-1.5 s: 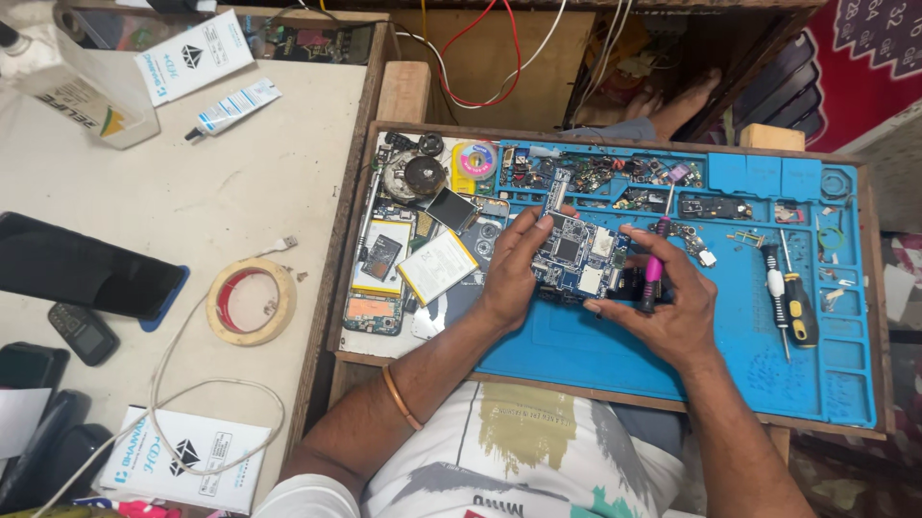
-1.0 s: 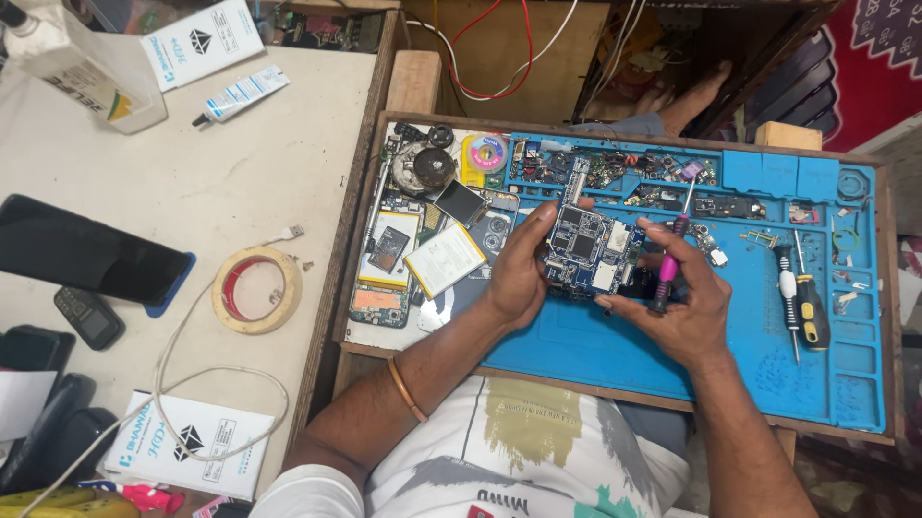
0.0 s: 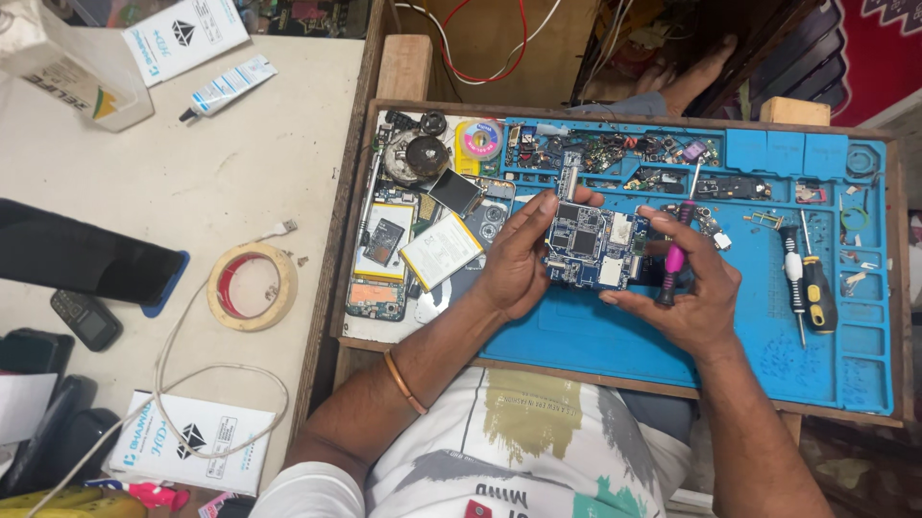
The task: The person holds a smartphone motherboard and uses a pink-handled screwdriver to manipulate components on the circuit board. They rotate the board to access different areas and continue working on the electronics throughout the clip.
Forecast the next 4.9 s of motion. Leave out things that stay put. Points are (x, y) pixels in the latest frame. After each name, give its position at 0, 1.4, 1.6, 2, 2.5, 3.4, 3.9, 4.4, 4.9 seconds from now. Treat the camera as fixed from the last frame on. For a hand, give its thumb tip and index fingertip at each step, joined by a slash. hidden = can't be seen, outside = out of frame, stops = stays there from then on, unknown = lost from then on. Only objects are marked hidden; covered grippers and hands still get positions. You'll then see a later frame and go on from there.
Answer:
blue circuit board: (595, 245) (585, 247) (586, 246) (607, 229) (612, 222) (605, 231) (604, 237) (601, 248) (599, 244)
pink-handled screwdriver: (677, 249) (660, 258) (665, 255) (686, 236) (698, 238) (695, 236) (691, 236) (669, 245) (682, 245)
left hand: (546, 198)/(584, 193) (543, 198)/(547, 233) (545, 194)/(555, 224) (565, 205)/(576, 226) (572, 208)/(584, 212) (566, 203)/(583, 212) (582, 214)/(594, 209) (592, 235)/(600, 220) (587, 228)/(596, 216)
right hand: (605, 295)/(655, 217) (595, 293)/(644, 230) (598, 289)/(647, 220) (622, 273)/(683, 193) (636, 261)/(688, 195) (626, 273)/(682, 204) (616, 289)/(674, 205) (603, 307)/(651, 215) (608, 299)/(665, 213)

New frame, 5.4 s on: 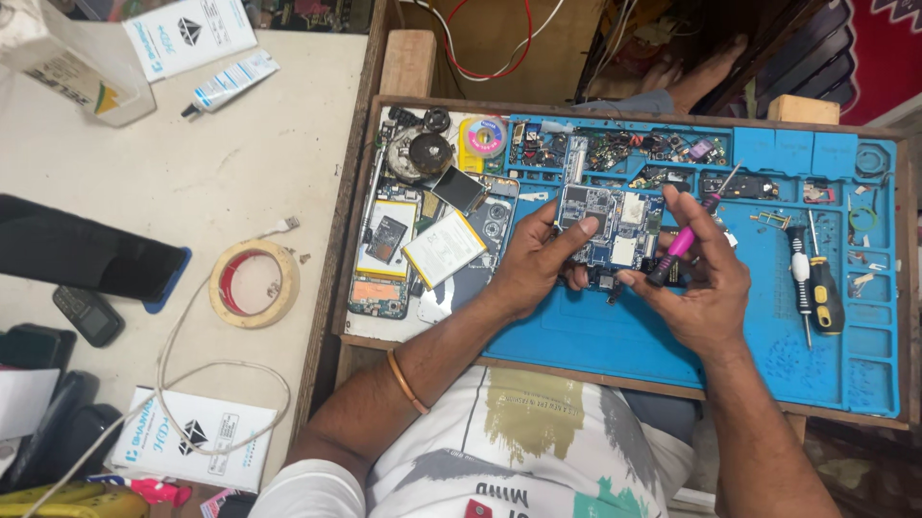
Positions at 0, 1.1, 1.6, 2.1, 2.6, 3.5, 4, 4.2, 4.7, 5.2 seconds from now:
blue circuit board: (608, 227) (602, 218) (600, 228) (600, 238) (600, 240) (608, 239) (618, 222) (612, 227) (628, 230) (641, 226)
left hand: (590, 223)/(600, 216) (591, 225)/(596, 220) (590, 229)/(595, 222) (586, 235)/(594, 223) (572, 208)/(594, 210) (567, 201)/(599, 213) (578, 213)/(602, 212) (595, 231)/(604, 219) (603, 243)/(607, 227) (599, 238)/(602, 233)
right hand: (623, 275)/(683, 196) (636, 257)/(686, 204) (625, 274)/(684, 205) (617, 291)/(676, 210) (626, 286)/(674, 212) (634, 282)/(682, 213) (655, 246)/(682, 212) (654, 249)/(676, 215) (666, 242)/(675, 225) (662, 245)/(669, 224)

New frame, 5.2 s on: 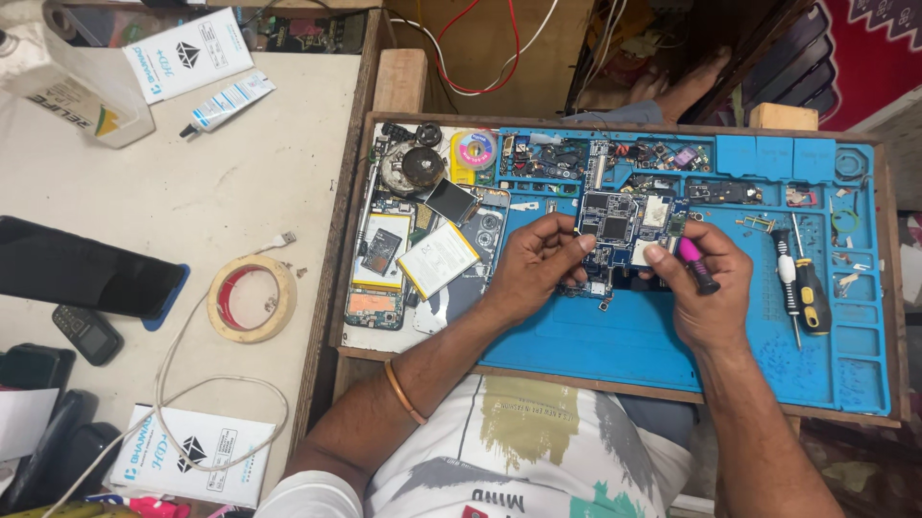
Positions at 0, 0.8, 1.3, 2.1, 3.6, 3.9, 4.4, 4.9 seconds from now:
blue circuit board: (630, 230) (620, 229) (617, 224) (626, 219) (618, 210) (622, 213) (623, 219) (614, 236)
left hand: (588, 244)/(592, 238) (583, 239)/(586, 237) (588, 242)/(590, 233) (594, 248)/(596, 241) (587, 236)/(587, 230) (590, 239)/(591, 229) (589, 241)/(587, 235) (563, 219)/(571, 199)
right hand: (650, 249)/(657, 228) (652, 254)/(658, 221) (657, 246)/(666, 223) (643, 255)/(653, 229) (652, 257)/(672, 212) (649, 257)/(666, 216) (668, 239)/(675, 216) (661, 250)/(669, 226)

